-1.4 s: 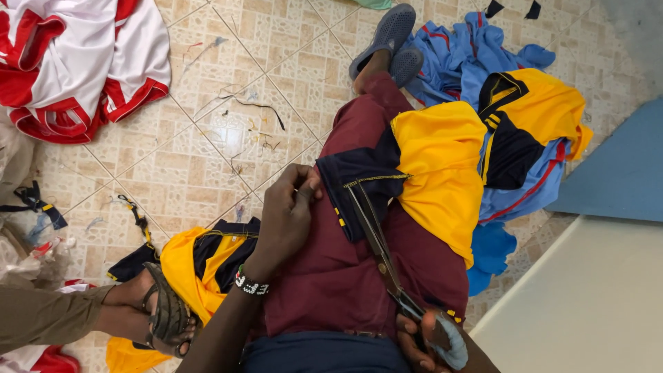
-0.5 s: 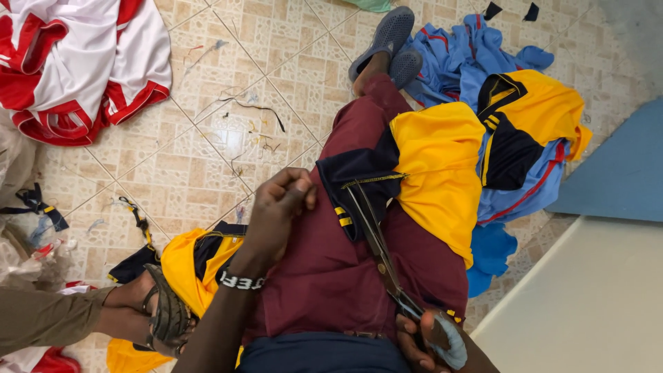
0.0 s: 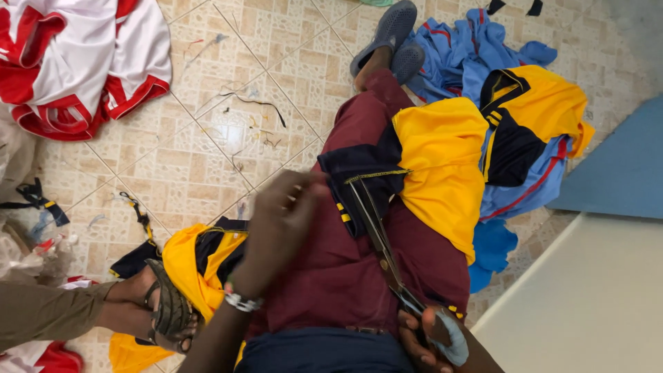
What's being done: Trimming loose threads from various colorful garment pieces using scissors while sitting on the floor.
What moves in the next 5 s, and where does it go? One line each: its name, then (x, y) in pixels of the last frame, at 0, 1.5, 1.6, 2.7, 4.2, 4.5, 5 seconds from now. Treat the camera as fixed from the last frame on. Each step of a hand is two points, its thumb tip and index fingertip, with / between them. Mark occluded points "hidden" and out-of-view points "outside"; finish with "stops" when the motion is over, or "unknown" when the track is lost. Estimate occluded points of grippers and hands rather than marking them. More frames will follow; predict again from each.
large tailor's scissors: (394, 278) (417, 146) (408, 151) (403, 146) (433, 164) (425, 172) (414, 230)
yellow and navy jersey: (423, 168) (431, 170) (432, 170) (431, 162) (425, 169) (431, 172) (415, 149)
left hand: (321, 192)/(324, 182) (366, 177)/(365, 143) (367, 187)/(359, 150) (336, 171)/(338, 169) (290, 140)/(272, 165) (340, 176)/(355, 203) (336, 146)/(343, 138)
right hand: (434, 312)/(420, 325) (383, 189)/(404, 192) (378, 193)/(396, 195) (375, 173)/(390, 178) (398, 194)/(419, 207) (382, 194)/(401, 202) (374, 285)/(390, 272)

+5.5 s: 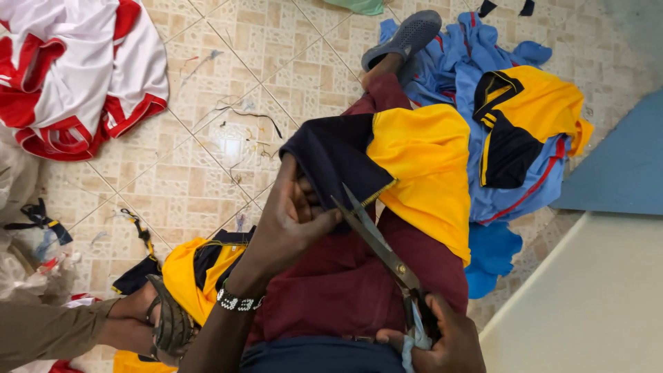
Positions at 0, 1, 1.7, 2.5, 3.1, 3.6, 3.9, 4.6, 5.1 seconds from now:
yellow and navy jersey: (399, 164) (408, 169) (407, 173) (413, 178) (415, 177) stops
left hand: (341, 217)/(327, 149) (359, 245)/(349, 152) (355, 256)/(348, 171) (362, 247)/(363, 183) (367, 270)/(356, 193) (361, 237)/(367, 193) (362, 247)/(369, 187) (370, 258)/(373, 184) (366, 263)/(378, 196)
right hand: (384, 342)/(415, 322) (366, 339)/(405, 319) (365, 340)/(403, 318) (368, 342)/(406, 319) (366, 347)/(393, 315) (377, 358)/(408, 334) (372, 356)/(403, 326) (369, 361)/(409, 326) (380, 361)/(415, 339)

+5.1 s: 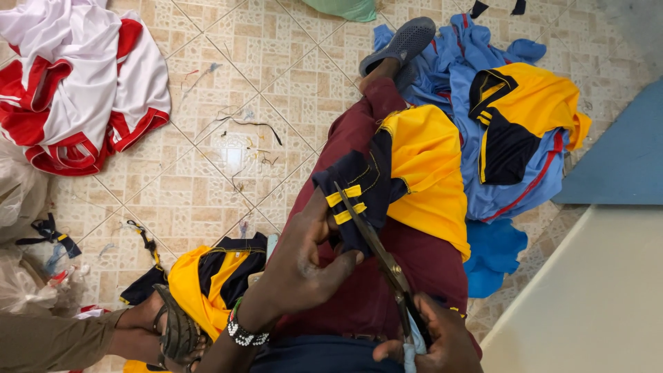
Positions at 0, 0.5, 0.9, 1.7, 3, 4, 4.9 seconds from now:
large tailor's scissors: (395, 270) (397, 273) (400, 275) (400, 274) (408, 270) (407, 286) (400, 281)
left hand: (356, 259)/(365, 192) (349, 228)/(362, 203) (360, 254)/(364, 197) (363, 262)/(369, 210) (373, 257)/(366, 214) (374, 242)/(370, 188) (369, 237)/(366, 183)
right hand: (377, 357)/(412, 334) (378, 358)/(414, 337) (382, 358)/(415, 334) (380, 366)/(418, 328) (389, 346)/(423, 331) (389, 371)/(420, 337) (378, 370)/(411, 341)

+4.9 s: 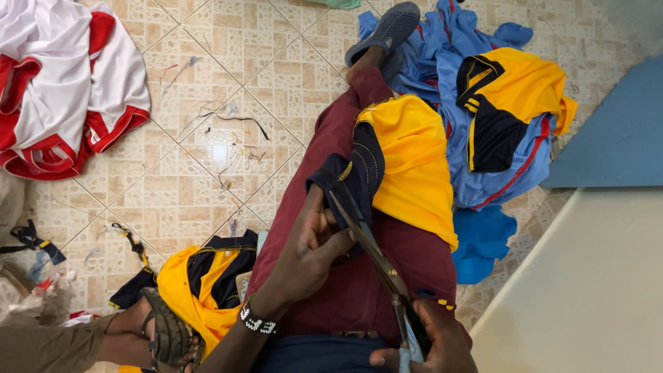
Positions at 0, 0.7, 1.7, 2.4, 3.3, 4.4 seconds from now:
large tailor's scissors: (393, 275) (391, 272) (389, 267) (387, 258) (421, 243) (468, 193)
yellow and navy jersey: (396, 168) (396, 168) (398, 167) (398, 170) (410, 203) (411, 188)
left hand: (357, 235)/(352, 180) (354, 235)/(339, 172) (359, 236)/(356, 194) (358, 246)/(357, 207) (405, 166)/(399, 162) (398, 178)/(390, 127)
right hand: (373, 365)/(405, 334) (350, 293)/(391, 274) (370, 355)/(410, 331) (367, 333)/(411, 319) (393, 317)/(398, 297) (432, 262)/(466, 253)

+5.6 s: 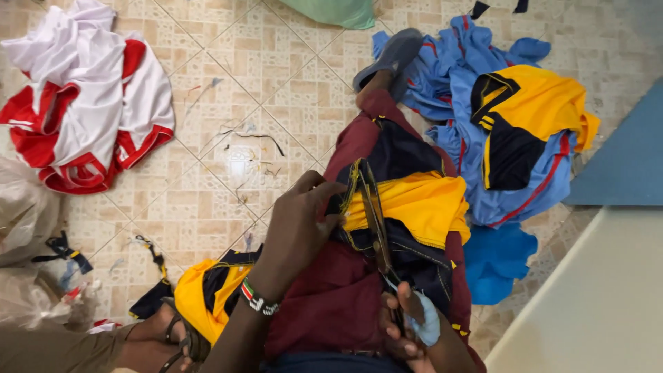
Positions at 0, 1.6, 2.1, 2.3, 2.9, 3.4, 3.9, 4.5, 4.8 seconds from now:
large tailor's scissors: (383, 254) (384, 254) (390, 272) (392, 279) (396, 293) (397, 293) (392, 281) (395, 297) (396, 299)
left hand: (339, 225)/(344, 189) (344, 208)/(347, 205) (337, 199)/(344, 203) (341, 205)/(343, 206) (344, 219)/(342, 215) (342, 220)/(339, 213) (338, 226)/(342, 216) (332, 223)/(337, 217) (329, 220)/(334, 214)

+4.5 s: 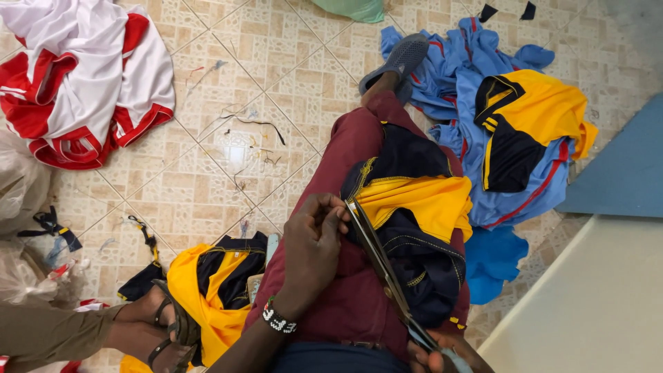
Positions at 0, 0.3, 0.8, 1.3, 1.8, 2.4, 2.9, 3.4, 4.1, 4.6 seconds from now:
large tailor's scissors: (394, 292) (394, 294) (392, 291) (397, 293) (397, 293) (394, 285) (403, 306) (411, 299) (416, 290) (438, 263)
yellow and navy jersey: (408, 211) (405, 210) (408, 210) (408, 212) (409, 213) (410, 212) (408, 212) (412, 210) (417, 209) (419, 202)
left hand: (340, 213)/(346, 207) (337, 210)/(342, 204) (340, 209)/(343, 203) (338, 211)/(344, 207) (339, 213)/(344, 211) (338, 216)/(345, 213) (336, 224)/(341, 221) (319, 228)/(324, 225) (239, 166)/(219, 174) (386, 163)/(383, 168)
right hand: (437, 355)/(419, 357) (432, 358)/(416, 351) (429, 358)/(418, 358) (430, 354)/(415, 342) (436, 360)/(413, 349) (421, 349)/(415, 350) outside/(428, 364) (444, 360)/(434, 354) (468, 357)/(443, 352) (480, 338)/(449, 333)

